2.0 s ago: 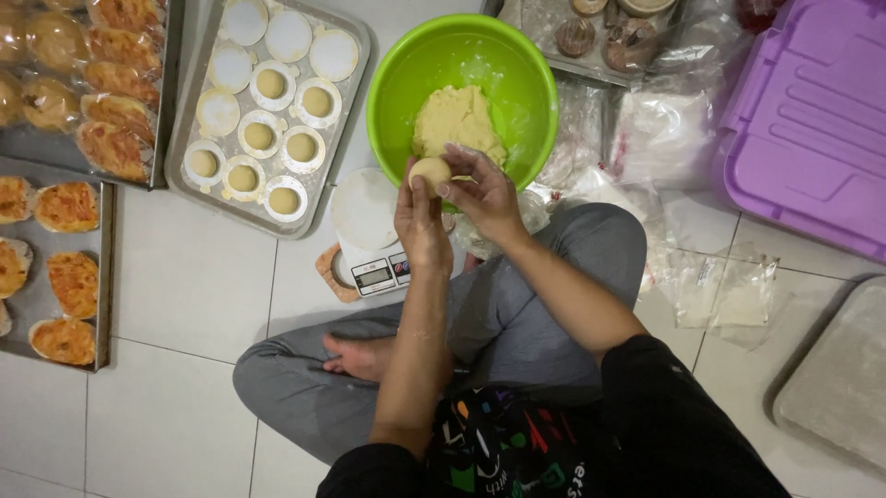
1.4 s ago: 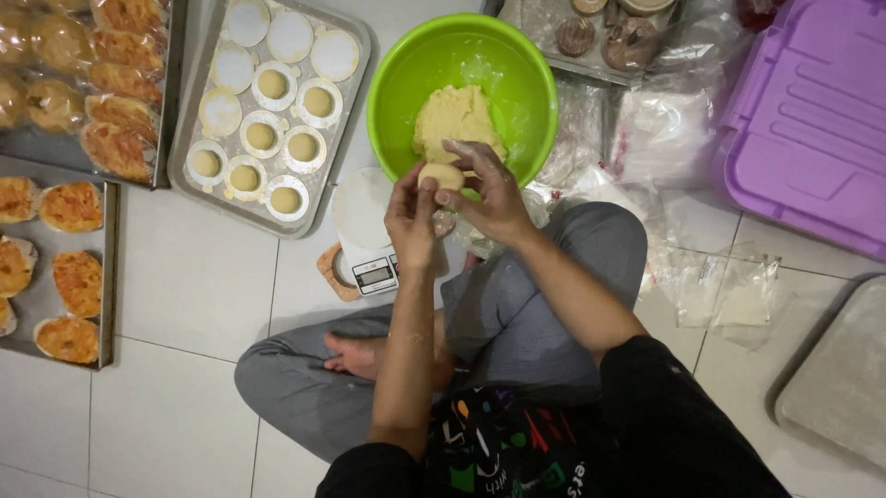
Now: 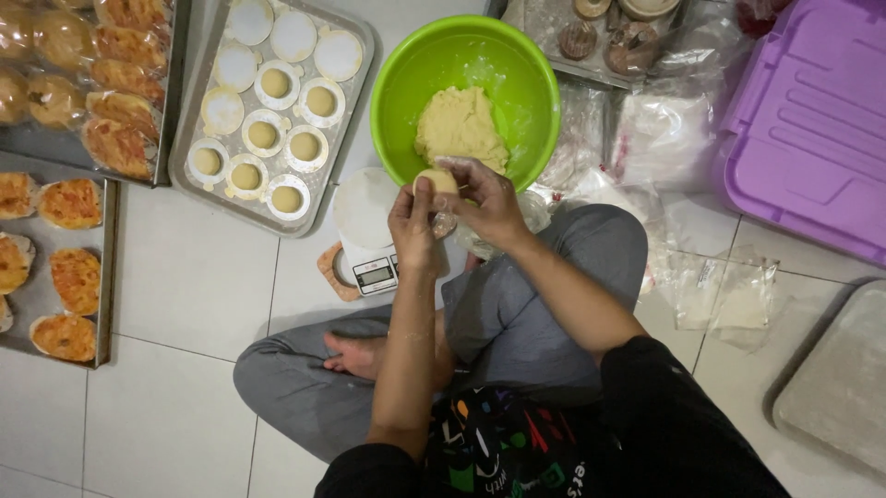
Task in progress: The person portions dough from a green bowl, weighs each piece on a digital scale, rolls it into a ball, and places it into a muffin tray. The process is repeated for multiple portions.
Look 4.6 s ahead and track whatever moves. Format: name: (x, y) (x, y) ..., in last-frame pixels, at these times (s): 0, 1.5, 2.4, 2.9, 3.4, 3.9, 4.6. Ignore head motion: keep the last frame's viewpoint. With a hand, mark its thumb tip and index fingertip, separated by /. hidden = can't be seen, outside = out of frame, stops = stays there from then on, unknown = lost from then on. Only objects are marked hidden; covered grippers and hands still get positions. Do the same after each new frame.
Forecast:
pale yellow dough ball: (436, 184) (433, 182) (416, 219) (406, 244) (376, 302) (346, 339) (366, 377)
left hand: (423, 183)/(433, 187) (427, 181)/(411, 163) (367, 195)/(407, 168) (345, 214)/(389, 176) (320, 249)/(364, 210) (244, 338)/(290, 276) (304, 341)/(354, 289)
right hand: (434, 205)/(442, 164) (442, 198)/(444, 163) (427, 224)/(415, 200) (403, 258)/(393, 223) (354, 332)/(306, 239) (346, 359)/(340, 273) (361, 365)/(309, 268)

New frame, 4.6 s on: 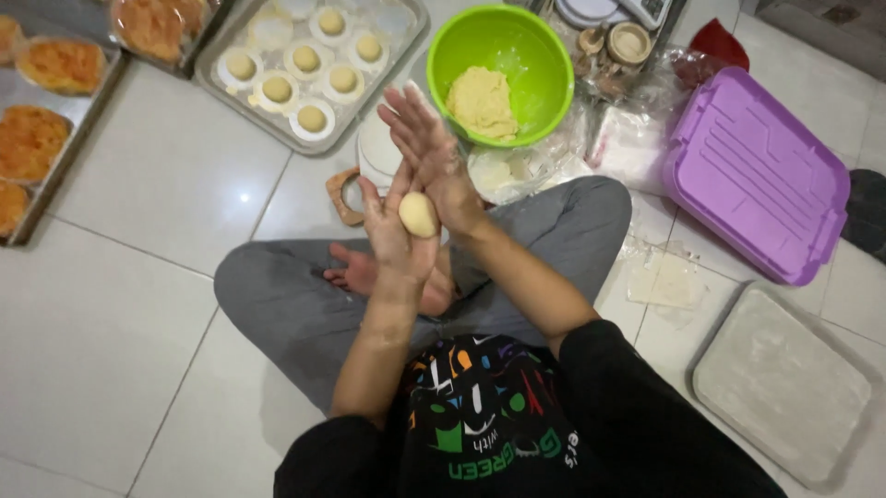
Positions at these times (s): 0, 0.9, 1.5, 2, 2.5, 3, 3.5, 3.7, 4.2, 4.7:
pale yellow dough ball: (418, 214) (413, 201) (416, 198) (428, 203) (451, 181) (461, 178) (461, 188) (454, 182) (437, 179) (428, 172)
left hand: (360, 177)/(415, 146) (339, 162)/(409, 124) (330, 177)/(410, 129) (348, 162)/(417, 112) (441, 184)/(427, 155) (456, 186)/(432, 153) (449, 187)/(428, 154) (443, 178)/(431, 159) (436, 179)/(416, 151) (427, 168)/(418, 151)
right hand: (460, 148)/(412, 84) (471, 172)/(491, 116) (419, 223)/(398, 216) (429, 235)/(422, 177) (453, 203)/(450, 157) (463, 196)/(465, 142) (454, 202)/(448, 159) (454, 201)/(458, 145) (443, 190)/(440, 149) (445, 175)/(439, 133)

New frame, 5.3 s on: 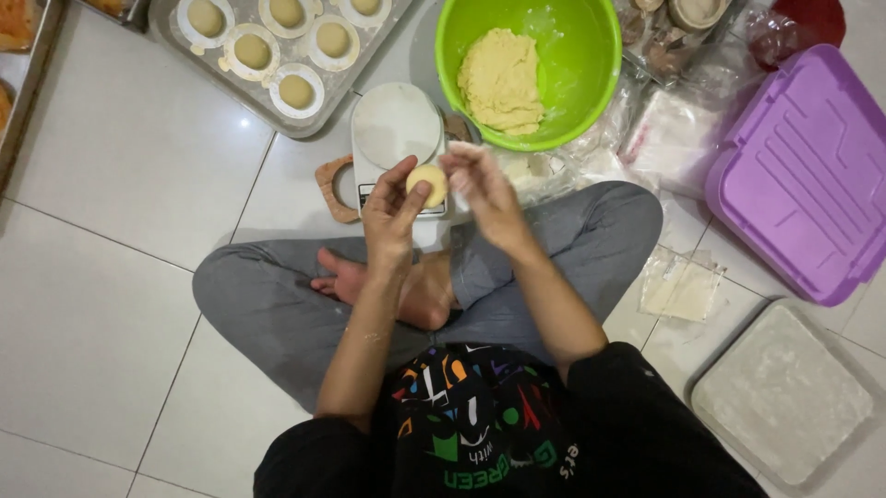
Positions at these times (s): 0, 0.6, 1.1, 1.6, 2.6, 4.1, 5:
pale yellow dough ball: (426, 185) (432, 184) (411, 181) (398, 182) (407, 183) (429, 178) (423, 192)
left hand: (426, 182)/(410, 159) (394, 174)/(392, 146) (400, 183)/(381, 153) (400, 184)/(382, 157) (397, 178)/(385, 157) (401, 183)/(384, 147) (411, 189)/(391, 147)
right hand: (454, 176)/(449, 145) (429, 203)/(424, 150) (430, 184)/(421, 145) (430, 196)/(423, 143) (414, 204)/(425, 138) (431, 189)/(429, 137) (428, 211)/(417, 161)

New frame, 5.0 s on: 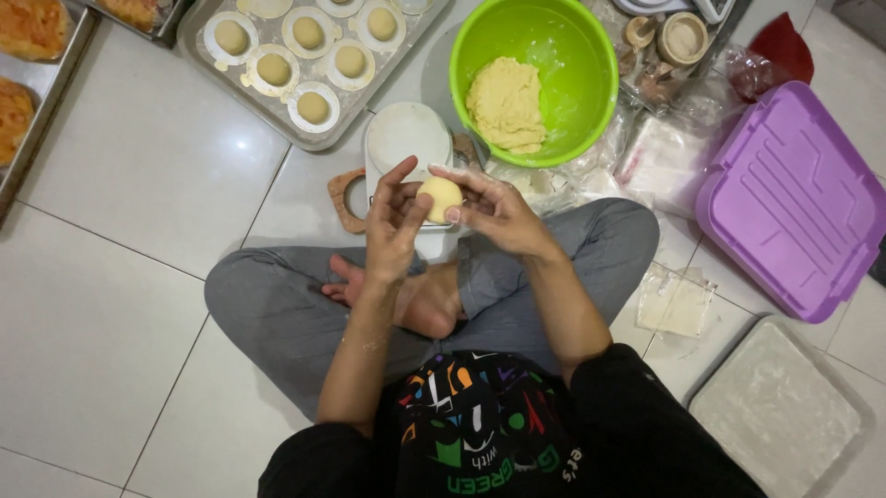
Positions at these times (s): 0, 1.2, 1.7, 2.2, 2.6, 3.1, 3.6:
pale yellow dough ball: (439, 199) (446, 203) (441, 209) (432, 196) (409, 164) (383, 145) (351, 120)
left hand: (428, 196)/(409, 158) (426, 202)/(408, 168) (427, 200)/(407, 164) (431, 199)/(416, 173) (378, 166)/(383, 149) (373, 151)/(359, 126) (323, 121)/(337, 108)
right hand: (444, 216)/(435, 170) (446, 215)/(438, 178) (441, 225)/(431, 183) (435, 191)/(431, 166) (428, 173)/(421, 138) (385, 150)/(384, 114) (352, 126)/(349, 95)

